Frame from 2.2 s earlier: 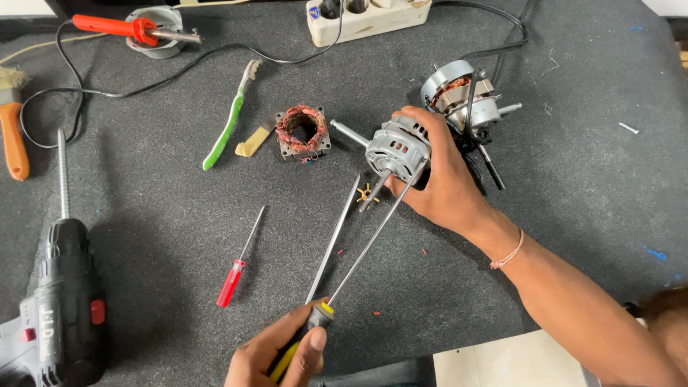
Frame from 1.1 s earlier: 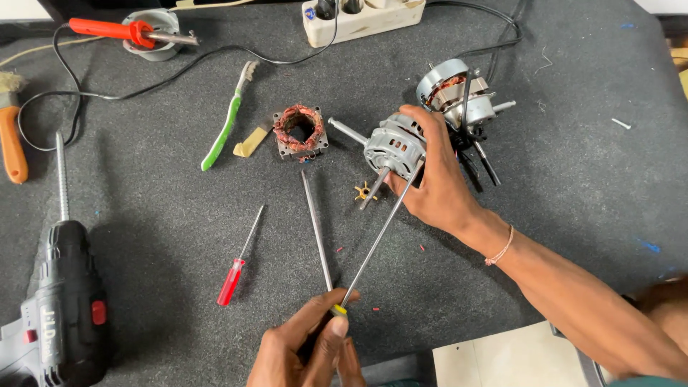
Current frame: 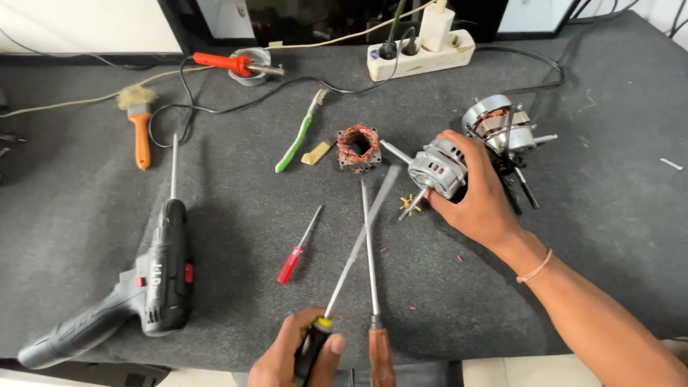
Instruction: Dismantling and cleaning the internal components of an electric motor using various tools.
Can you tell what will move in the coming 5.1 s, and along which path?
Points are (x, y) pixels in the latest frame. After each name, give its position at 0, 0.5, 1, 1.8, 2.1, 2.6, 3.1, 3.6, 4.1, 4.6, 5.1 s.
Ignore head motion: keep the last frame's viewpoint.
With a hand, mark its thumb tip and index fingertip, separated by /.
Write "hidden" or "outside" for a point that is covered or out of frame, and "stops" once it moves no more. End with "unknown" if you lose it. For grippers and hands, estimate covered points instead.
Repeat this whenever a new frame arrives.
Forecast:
silver electric motor with vented housing: (440, 169) (441, 168) (451, 172) (475, 152) (462, 178) (451, 179) (579, 145) (601, 188) (612, 185) (608, 185) (593, 182)
yellow and black screwdriver: (328, 312) (378, 303) (271, 281) (284, 186) (272, 189) stops
long screwdriver with orange-brown handle: (375, 306) (377, 293) (280, 258) (287, 147) (255, 220) stops
small yellow star-shaped piece: (410, 204) (410, 204) (410, 204) (410, 204) (410, 204) (410, 204) (410, 204) (425, 201) (401, 180) (400, 186) (400, 177)
left hand: (340, 341)/(325, 319) (381, 336)/(360, 307) (274, 321)/(260, 285) (314, 187)/(288, 152) (459, 224)/(421, 156) (453, 218)/(427, 167) (431, 186)/(421, 171) (430, 214)/(433, 202) (403, 191)/(416, 178) (395, 188)/(406, 178) (398, 188)/(402, 170)
right hand: (432, 192)/(445, 135) (434, 191)/(447, 137) (440, 199)/(462, 137) (507, 145)/(460, 132) (480, 183)/(439, 161) (449, 202)/(428, 159) (611, 157)/(565, 104) (607, 179)/(613, 155) (673, 165)/(643, 168) (655, 176)/(643, 170) (551, 209)/(626, 164)

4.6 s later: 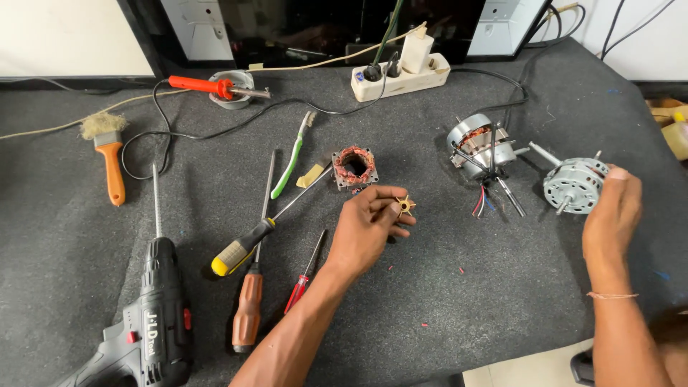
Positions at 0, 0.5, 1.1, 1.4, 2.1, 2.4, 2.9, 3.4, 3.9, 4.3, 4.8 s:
silver electric motor with vented housing: (577, 186) (575, 188) (427, 206) (432, 201) (427, 202) (425, 225) (421, 238) (421, 240) (422, 239) (426, 232) (425, 228)
small yellow star-shaped piece: (404, 205) (398, 200) (384, 187) (387, 191) (377, 186) (370, 181) (376, 175) (381, 178) (397, 188) (417, 206) (416, 212)
left hand: (397, 207)/(404, 196) (401, 208)/(401, 189) (384, 188)/(384, 168) (391, 187)/(390, 170) (384, 183)/(379, 166) (376, 181)/(370, 161) (377, 177)/(375, 155) (384, 185)/(383, 164) (390, 204)/(399, 185) (410, 209)/(407, 192) (408, 214)/(405, 188)
right hand: (617, 177)/(603, 171) (541, 214)/(602, 171) (429, 242)/(431, 182) (441, 212)/(432, 173) (438, 230)/(432, 175) (431, 259)/(424, 200) (429, 275)/(420, 222) (434, 278)/(425, 227) (431, 277)/(424, 222) (429, 259)/(438, 221) (425, 249)/(433, 223)

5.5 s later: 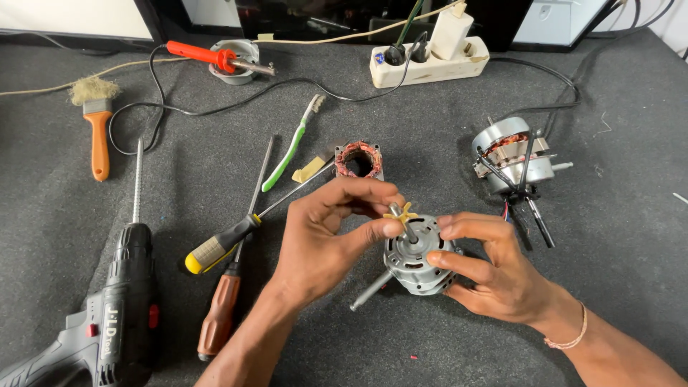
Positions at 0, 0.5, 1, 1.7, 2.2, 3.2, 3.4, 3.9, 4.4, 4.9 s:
silver electric motor with vented housing: (421, 256) (422, 257) (430, 244) (470, 238) (443, 235) (427, 228) (426, 230) (420, 231) (421, 241) (425, 237)
small yellow star-shaped piece: (401, 216) (400, 221) (339, 164) (464, 273) (448, 237) (425, 215) (424, 218) (419, 221) (415, 237) (420, 230)
left hand: (397, 235)/(394, 192) (410, 250)/(417, 206) (343, 173)/(353, 159) (456, 294)/(481, 287) (437, 252)/(441, 232) (421, 240)/(428, 202) (430, 238)/(420, 197) (419, 238)/(423, 212) (419, 258)/(423, 200) (423, 248)/(428, 216)
right hand: (434, 283)/(435, 260) (434, 285)/(436, 264) (433, 277)/(445, 228) (496, 220)/(461, 196) (439, 212)/(410, 195) (421, 195)/(401, 204) (420, 205)/(397, 205) (443, 196)/(398, 198) (428, 229)/(399, 209) (430, 221)/(398, 211)

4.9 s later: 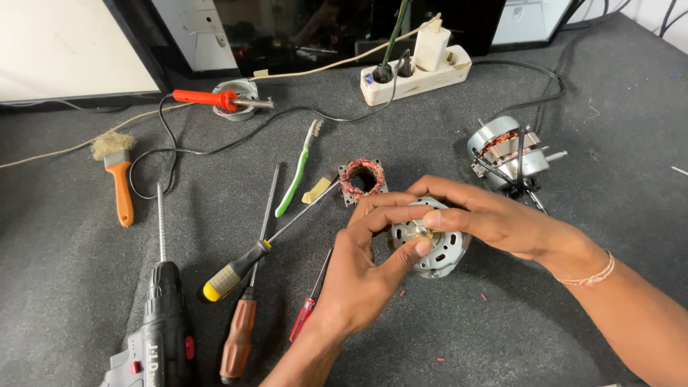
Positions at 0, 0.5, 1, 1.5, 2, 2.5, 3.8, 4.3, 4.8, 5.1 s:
silver electric motor with vented housing: (431, 238) (432, 235) (433, 233) (426, 226) (424, 226) (415, 240) (420, 228) (417, 232) stops
small yellow star-shaped piece: (425, 231) (423, 225) (426, 226) (421, 220) (415, 219) (395, 239) (411, 220) (409, 226) (408, 228) (402, 233)
left hand: (428, 247)/(430, 217) (422, 240)/(429, 220) (422, 236)/(426, 222) (425, 242)/(421, 205) (410, 227)/(422, 210) (387, 220)/(399, 183) (399, 231)/(405, 191) (421, 242)/(410, 210) (413, 236)/(408, 214) (425, 249)/(417, 211)
right hand: (433, 221)/(403, 216) (436, 231)/(404, 212) (443, 227)/(403, 209) (451, 250)/(408, 202) (438, 247)/(399, 201) (426, 274)/(397, 213) (436, 251)/(400, 208) (429, 257)/(400, 207) stops

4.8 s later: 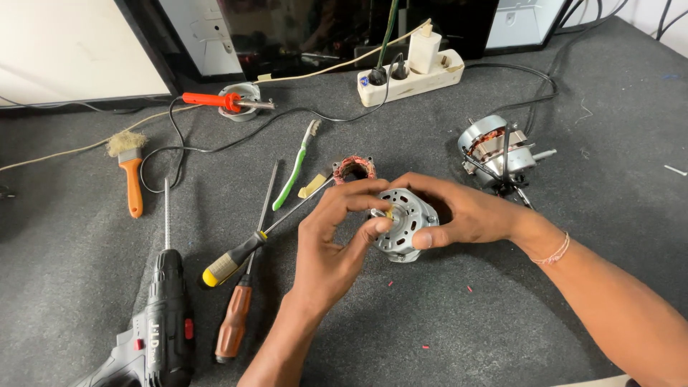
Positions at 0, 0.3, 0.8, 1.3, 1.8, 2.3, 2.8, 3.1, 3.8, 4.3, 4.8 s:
silver electric motor with vented housing: (404, 225) (403, 224) (396, 221) (360, 200) (367, 209) (376, 209) (421, 215) (437, 218) (460, 203) (419, 219) (419, 225)
small yellow star-shaped piece: (387, 215) (383, 220) (372, 213) hidden hidden hidden (396, 242) (416, 247) (397, 247) (399, 164) (419, 180)
left hand: (392, 222)/(388, 202) (405, 234)/(396, 199) (396, 222)/(384, 190) (328, 180)/(332, 169) (332, 188)/(353, 180) (334, 189)/(364, 184) (392, 231)/(385, 215) (420, 259)/(403, 214) (397, 243)/(392, 209) (397, 192)/(404, 169) (400, 200)/(417, 173)
right hand: (416, 247)/(387, 206) (413, 247)/(387, 204) (416, 264)/(382, 203) (418, 254)/(379, 167) (415, 250)/(385, 183) (399, 239)/(391, 185) (457, 140)/(434, 161) (462, 128)/(441, 155) (483, 111)/(466, 141) (422, 187)/(415, 180) (411, 213)/(405, 200)

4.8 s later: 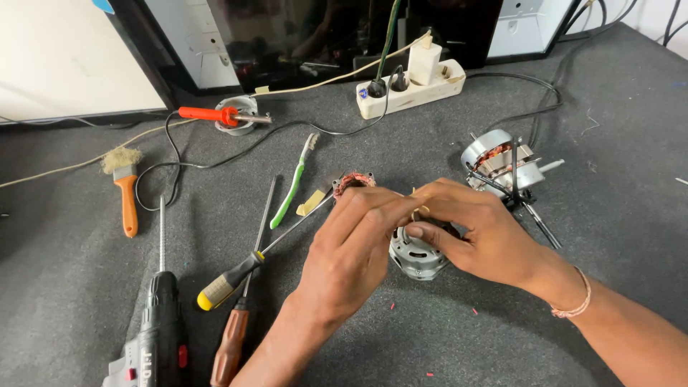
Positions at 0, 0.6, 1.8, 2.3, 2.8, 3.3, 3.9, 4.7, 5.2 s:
silver electric motor with vented housing: (419, 247) (419, 247) (413, 252) (408, 241) (413, 242) (420, 247) (420, 249) (413, 247) (358, 254)
small yellow star-shaped piece: (418, 204) (418, 221) (404, 237) (395, 223) (402, 229) hidden hidden (407, 236) (336, 223)
left hand: (399, 223)/(416, 198) (425, 234)/(424, 214) (405, 244)/(417, 217) (391, 212)/(403, 214) (401, 212)/(404, 218) (419, 233)/(420, 229) (421, 231)/(421, 228) (402, 222)/(404, 222) (301, 178)/(323, 182)
right hand: (411, 234)/(404, 221) (424, 261)/(422, 203) (432, 281)/(440, 222) (445, 249)/(422, 165) (437, 260)/(406, 211) (442, 265)/(410, 219) (438, 272)/(413, 217) (437, 276)/(410, 215) (403, 313)/(363, 207)

